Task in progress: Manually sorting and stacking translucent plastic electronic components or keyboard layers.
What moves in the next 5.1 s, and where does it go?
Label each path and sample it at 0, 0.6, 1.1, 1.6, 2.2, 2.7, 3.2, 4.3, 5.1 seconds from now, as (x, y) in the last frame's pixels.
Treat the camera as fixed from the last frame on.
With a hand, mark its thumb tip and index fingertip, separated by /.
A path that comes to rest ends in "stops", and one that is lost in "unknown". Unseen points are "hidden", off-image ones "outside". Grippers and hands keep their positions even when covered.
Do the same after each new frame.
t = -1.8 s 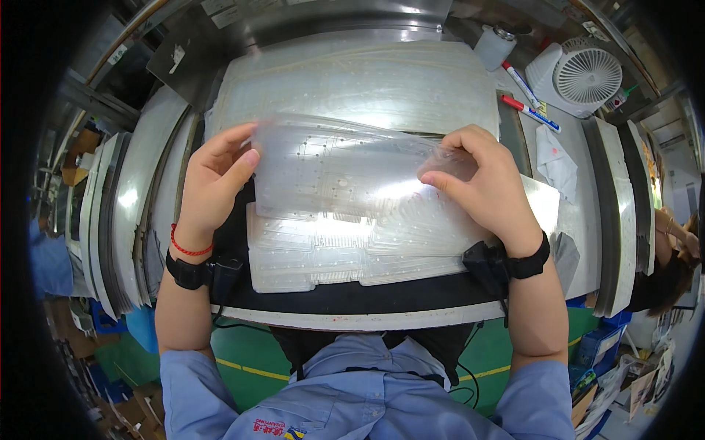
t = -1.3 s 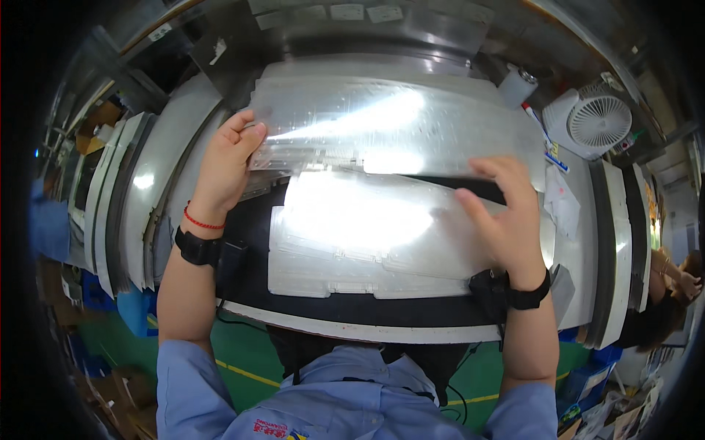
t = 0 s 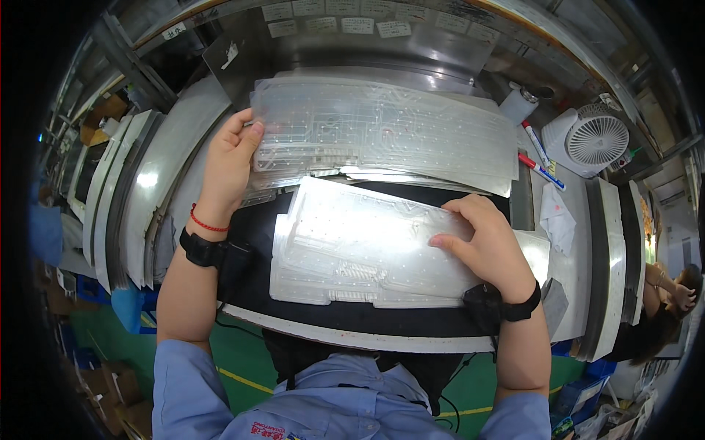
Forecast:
translucent plastic sheet: (391, 236) (381, 183) (386, 169) (371, 132) (385, 134) stops
translucent plastic sheet: hidden hidden hidden (385, 221) (389, 221) (397, 231) (393, 233) (314, 93) (116, 179)
left hand: (259, 123)/(269, 112) (287, 148)/(292, 146) (264, 128)/(277, 125) (237, 115)/(248, 107) (275, 140)/(289, 136) (287, 186)/(303, 159) (291, 180)/(300, 150) (155, 155)/(164, 150) (99, 249)/(95, 242)
right hand: (438, 243)/(449, 210) (466, 206)/(483, 176) (480, 201)/(495, 178) (446, 230)/(452, 204) (459, 234)/(460, 211) (454, 237)/(453, 205) (445, 240)/(457, 213) (472, 207)/(485, 180) (443, 227)/(451, 214)

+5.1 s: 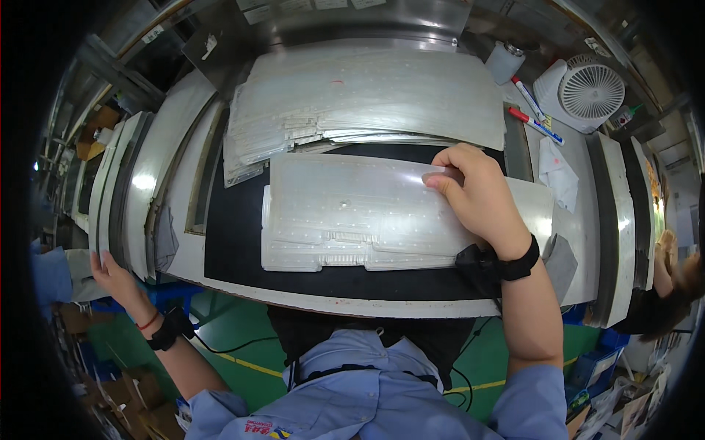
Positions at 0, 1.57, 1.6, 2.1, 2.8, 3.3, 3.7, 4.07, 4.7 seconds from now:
translucent plastic sheet: (380, 198) (378, 183) (378, 180) (360, 104) (366, 91) stops
translucent plastic sheet: hidden hidden hidden (386, 192) (379, 194) (384, 185) (380, 184) stops
left hand: (103, 250)/(99, 245) (273, 153)/(288, 135) (273, 150)/(287, 131) (228, 121)/(241, 114) (266, 154)/(292, 134) (278, 149)/(291, 140) (277, 151)/(292, 138) (277, 150)/(286, 153) (278, 153)/(292, 139)
right hand: (433, 183)/(441, 170) (437, 171)/(443, 155) (437, 170)/(443, 154) (446, 161)/(454, 136) (432, 179)/(444, 163) (436, 174)/(448, 159) (436, 175)/(452, 163) stops

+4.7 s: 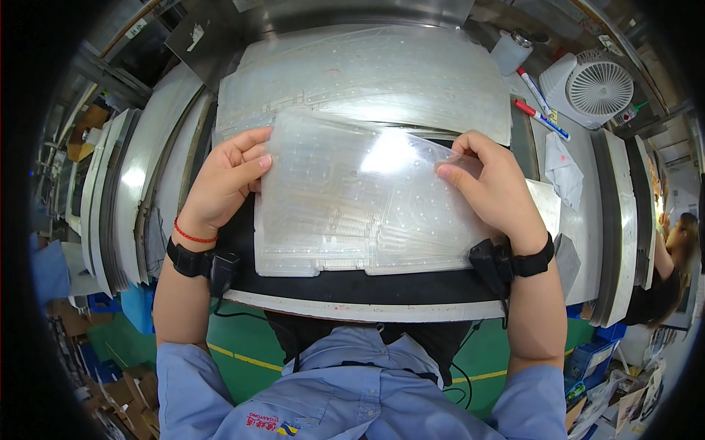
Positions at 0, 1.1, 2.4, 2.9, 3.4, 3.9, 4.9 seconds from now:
translucent plastic sheet: (380, 179) (377, 168) (369, 79) stops
translucent plastic sheet: hidden hidden (370, 177) (332, 175) (190, 178) (143, 159) (144, 153)
translucent plastic sheet: hidden hidden hidden hidden (365, 216) (365, 217) (385, 197)
left hand: (269, 149)/(284, 133) (248, 144)/(262, 126) (183, 111)/(187, 99) (212, 145)/(220, 130) (98, 264)/(99, 253) (106, 249)/(104, 241) (279, 149)/(295, 130)
right hand: (444, 170)/(461, 161) (448, 162)/(464, 152) (447, 178)/(450, 155) (453, 157)/(460, 120) (441, 167)/(446, 143) (421, 201)/(432, 177) (434, 183)/(443, 156)

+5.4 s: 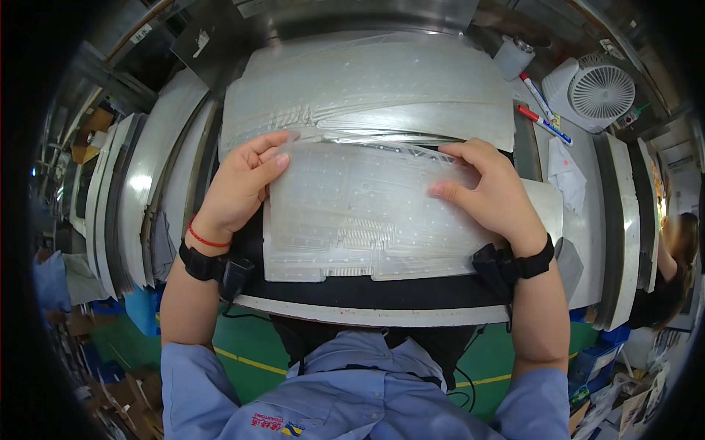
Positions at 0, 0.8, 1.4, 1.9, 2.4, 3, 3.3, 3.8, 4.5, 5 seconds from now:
translucent plastic sheet: (386, 196) (386, 189) (386, 177) (376, 118) (369, 85) (369, 85) (369, 85) (369, 85) hidden hidden
translucent plastic sheet: hidden hidden hidden (385, 208) (377, 197) (382, 195) (382, 174) (362, 157) (353, 83) (370, 83)
translucent plastic sheet: hidden hidden hidden hidden hidden hidden hidden hidden (387, 201) (378, 188)
left hand: (284, 157)/(298, 138) (279, 152)/(295, 137) (276, 153)/(287, 130) (240, 124)/(251, 123) (212, 116)/(227, 100) (281, 152)/(294, 158) (274, 143)/(294, 145) (252, 137)/(258, 130) (212, 116)/(221, 107) (240, 124)/(263, 113)
right hand: (437, 189)/(448, 157) (439, 192)/(451, 156) (440, 187)/(457, 154) (458, 162)/(468, 134) (439, 189)/(458, 171) (440, 180)/(455, 157) (446, 174)/(463, 157) (442, 191)/(452, 164) (437, 198)/(447, 174) (443, 185)/(452, 160)

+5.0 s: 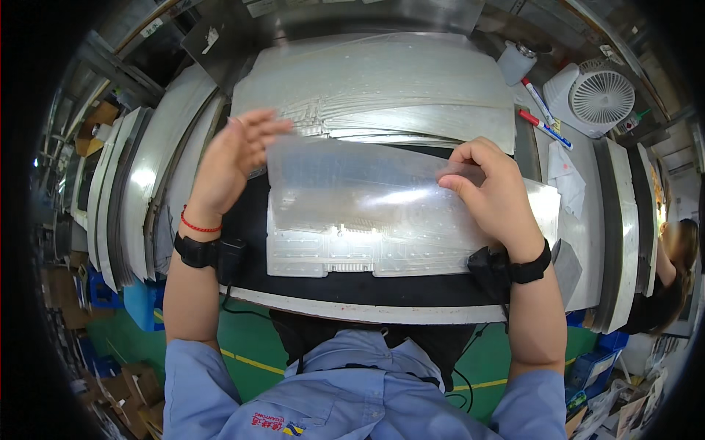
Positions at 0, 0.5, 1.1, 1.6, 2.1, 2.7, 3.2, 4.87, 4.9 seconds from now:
translucent plastic sheet: (380, 187) (383, 189) (378, 159) (358, 152) (373, 78) stops
translucent plastic sheet: hidden hidden hidden hidden (379, 156) (282, 96) (156, 165) (157, 148) (157, 148)
translucent plastic sheet: hidden hidden hidden hidden hidden (379, 230) (379, 230) (389, 199) (390, 199)
left hand: (247, 120)/(269, 111) (280, 149)/(296, 141) (272, 163)/(295, 164) (259, 134)/(273, 128) (214, 109)/(207, 93) (141, 187)/(145, 178) (115, 254)/(112, 250) (298, 145)/(322, 127) (300, 145)/(321, 128)
right hand: (444, 185)/(453, 160) (443, 183)/(448, 159) (455, 171)/(461, 151) (457, 185)/(463, 157) (453, 175)/(453, 151) (490, 152)/(503, 122) (419, 220)/(425, 186) (440, 197)/(448, 166) (440, 196)/(448, 166)

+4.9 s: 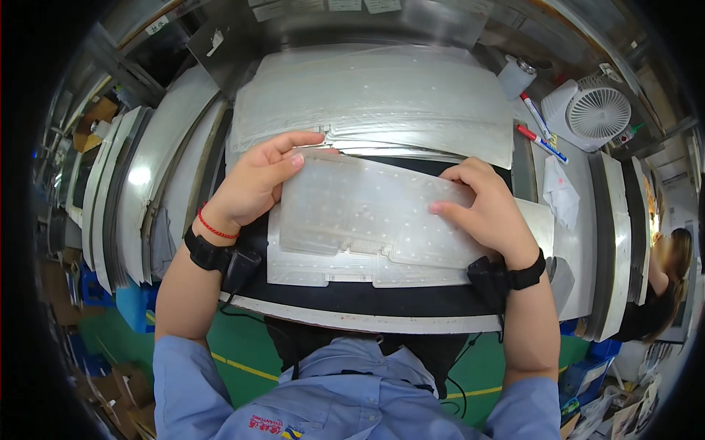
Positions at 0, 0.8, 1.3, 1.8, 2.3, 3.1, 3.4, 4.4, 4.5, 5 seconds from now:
translucent plastic sheet: (391, 211) (392, 204) (393, 195) (389, 194) (393, 180) (377, 104) (384, 100) stops
translucent plastic sheet: hidden hidden hidden hidden hidden (392, 210) (386, 210) (390, 201) (390, 198) (392, 195)
left hand: (304, 155)/(326, 139) (303, 159)/(319, 141) (295, 159)/(315, 138) (293, 155)/(314, 135) (274, 147)/(293, 133) (221, 105)/(234, 95) (224, 110)/(238, 93) (300, 154)/(316, 139) (300, 153)/(316, 140) (294, 152)/(314, 139)
right hand: (439, 210)/(447, 180) (440, 199)/(452, 176) (444, 194)/(459, 171) (444, 195)/(458, 175) (449, 187)/(467, 171) (438, 207)/(445, 182) (439, 202)/(450, 185) (436, 199)/(454, 177) (437, 199)/(455, 176) (437, 196)/(458, 173)

